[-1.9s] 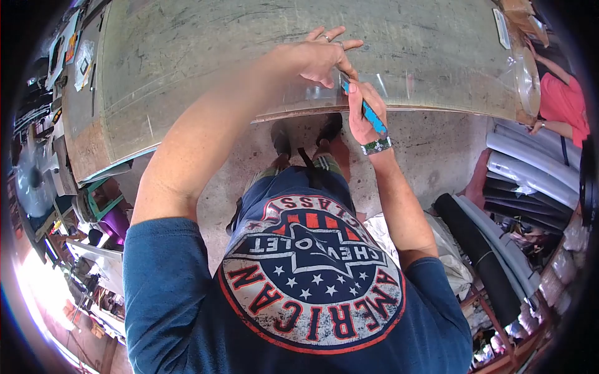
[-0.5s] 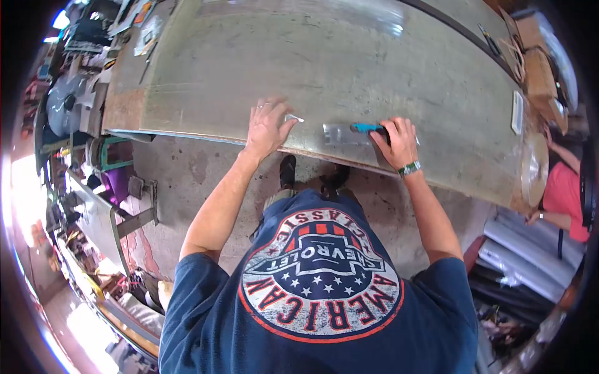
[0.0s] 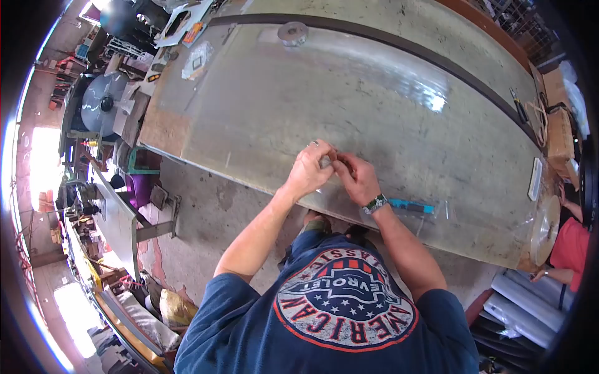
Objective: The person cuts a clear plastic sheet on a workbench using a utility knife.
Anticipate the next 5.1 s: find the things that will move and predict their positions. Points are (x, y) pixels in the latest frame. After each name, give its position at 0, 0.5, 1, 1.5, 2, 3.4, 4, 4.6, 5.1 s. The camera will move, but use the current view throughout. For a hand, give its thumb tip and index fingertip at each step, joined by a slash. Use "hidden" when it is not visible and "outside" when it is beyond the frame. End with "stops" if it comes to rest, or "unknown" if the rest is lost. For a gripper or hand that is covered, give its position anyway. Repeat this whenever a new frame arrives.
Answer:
blue utility knife: (412, 206) (412, 206) (412, 206) (412, 206) (412, 206) (412, 206) (406, 206) (414, 166) (407, 161)
clear plastic strip: (257, 161) (274, 138) (314, 67) (317, 71) (342, 76) (358, 69) stops
clear plastic strip: (426, 214) (426, 214) (426, 214) (426, 214) (426, 214) (426, 214) (408, 211) (373, 223) (277, 190)
left hand: (335, 162)/(334, 154) (266, 136)/(273, 136) (257, 47)/(257, 47) (257, 54)/(247, 48) (257, 46)/(245, 39) (257, 59)/(243, 54) (379, 205)/(380, 196) (346, 211)/(339, 204) (252, 177)/(246, 161)
right hand: (336, 164)/(339, 159) (414, 91)/(408, 93) (448, 96)/(448, 98) (447, 105)/(447, 110) (450, 115)/(454, 117) (458, 125)/(459, 123) (413, 212)/(417, 204) (382, 178)/(383, 162) (312, 197)/(319, 196)

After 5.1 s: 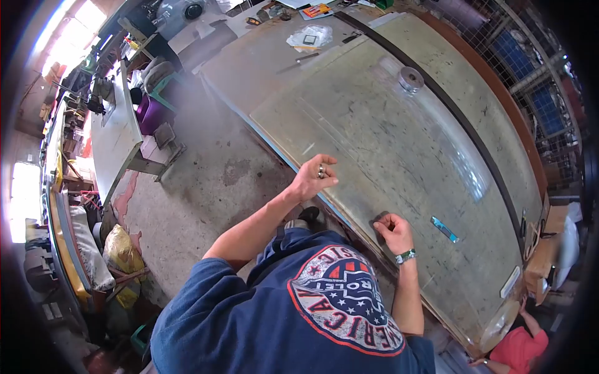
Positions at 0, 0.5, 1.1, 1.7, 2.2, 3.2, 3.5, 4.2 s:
clear plastic strip: (356, 206) (369, 207) (375, 218) (338, 184) (319, 161) (333, 181) (343, 192) (347, 197)
left hand: (337, 181)/(335, 162) (375, 220)/(370, 232) (363, 191)/(361, 193) (295, 127)/(292, 128) (271, 109)/(262, 99) (271, 106)/(263, 100) stops
right hand: (376, 225)/(380, 226) (385, 215)/(386, 218) (396, 232)/(399, 235) (388, 228)/(391, 230) (379, 223)/(382, 226) (391, 238)/(395, 240) (408, 259)/(411, 261) (413, 265)/(418, 268)

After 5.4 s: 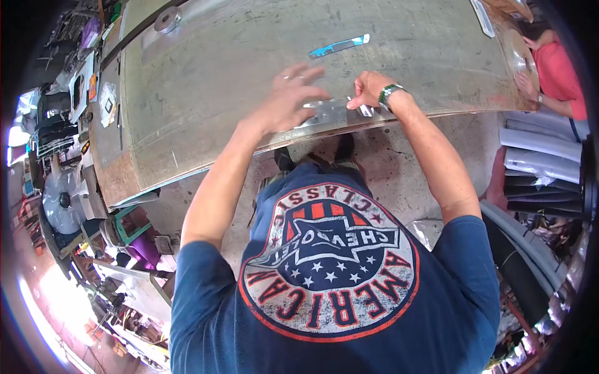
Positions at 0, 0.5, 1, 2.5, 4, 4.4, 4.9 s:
blue utility knife: (339, 46) (339, 46) (332, 48) (353, 129) (362, 89) (372, 92) (372, 92)
clear plastic strip: (234, 134) (231, 128) (231, 138) (231, 138) (211, 136) (205, 133) (199, 99)
left hand: (312, 114)/(328, 99) (318, 114)/(339, 104) (319, 115)/(339, 104) (314, 112)/(338, 103) (288, 110)/(280, 104) (281, 79)/(274, 75) (179, 106)/(184, 108)
right hand: (350, 108)/(365, 98) (352, 109)/(361, 91) (345, 45)/(342, 39) (336, 113)/(334, 110) (360, 94)/(358, 79) (282, 72)/(285, 70) outside

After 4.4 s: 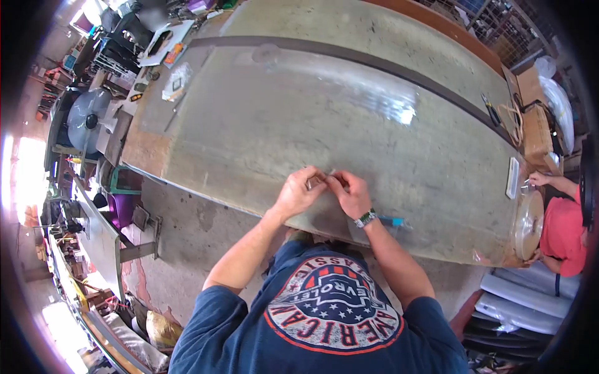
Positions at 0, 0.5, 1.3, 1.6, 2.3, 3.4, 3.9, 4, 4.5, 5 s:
clear plastic strip: (245, 185) (252, 150) (288, 88) (306, 89) (318, 87) stops
clear plastic strip: (412, 231) (412, 231) (412, 231) (412, 231) (412, 231) (375, 230) (263, 200) (232, 189) (204, 182) (201, 180)
left hand: (324, 185)/(321, 178) (237, 150)/(239, 152) (233, 71)/(224, 67) (234, 69)/(228, 70) (223, 97)/(223, 107) (284, 197)/(280, 192) (181, 164)/(180, 155) (173, 167)/(168, 158) (167, 165)/(160, 157) (167, 165)/(163, 162)
right hand: (328, 181)/(331, 178) (388, 118)/(385, 120) (418, 121)/(418, 124) (422, 119)/(421, 121) (418, 169)/(421, 163) (312, 209)/(322, 183) (271, 210)/(273, 207) (267, 215)/(269, 212) (276, 203)/(278, 205) (285, 204)/(288, 205)

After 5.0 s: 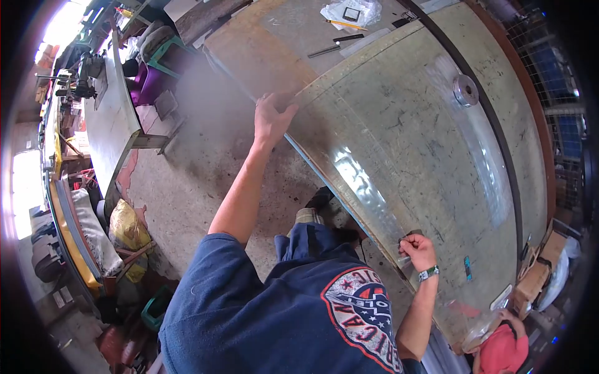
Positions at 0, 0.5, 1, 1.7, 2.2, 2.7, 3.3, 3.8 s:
clear plastic strip: (348, 170) (349, 166) (373, 203) (384, 219) (383, 217) (413, 246) (418, 250) (414, 247)
left hand: (293, 105)/(286, 95) (292, 105)/(288, 98) (284, 98)/(281, 91) (279, 90)/(277, 85) (279, 90)/(277, 85) (321, 91)/(308, 75) (425, 271)/(431, 279) (424, 273)/(431, 279)
right hand: (402, 242)/(402, 243) (402, 242)/(401, 243) (406, 254)/(410, 255) (429, 282)/(431, 283) (430, 281)/(433, 285) (429, 280)/(433, 283) (431, 282)/(436, 279) (468, 274)/(474, 270)

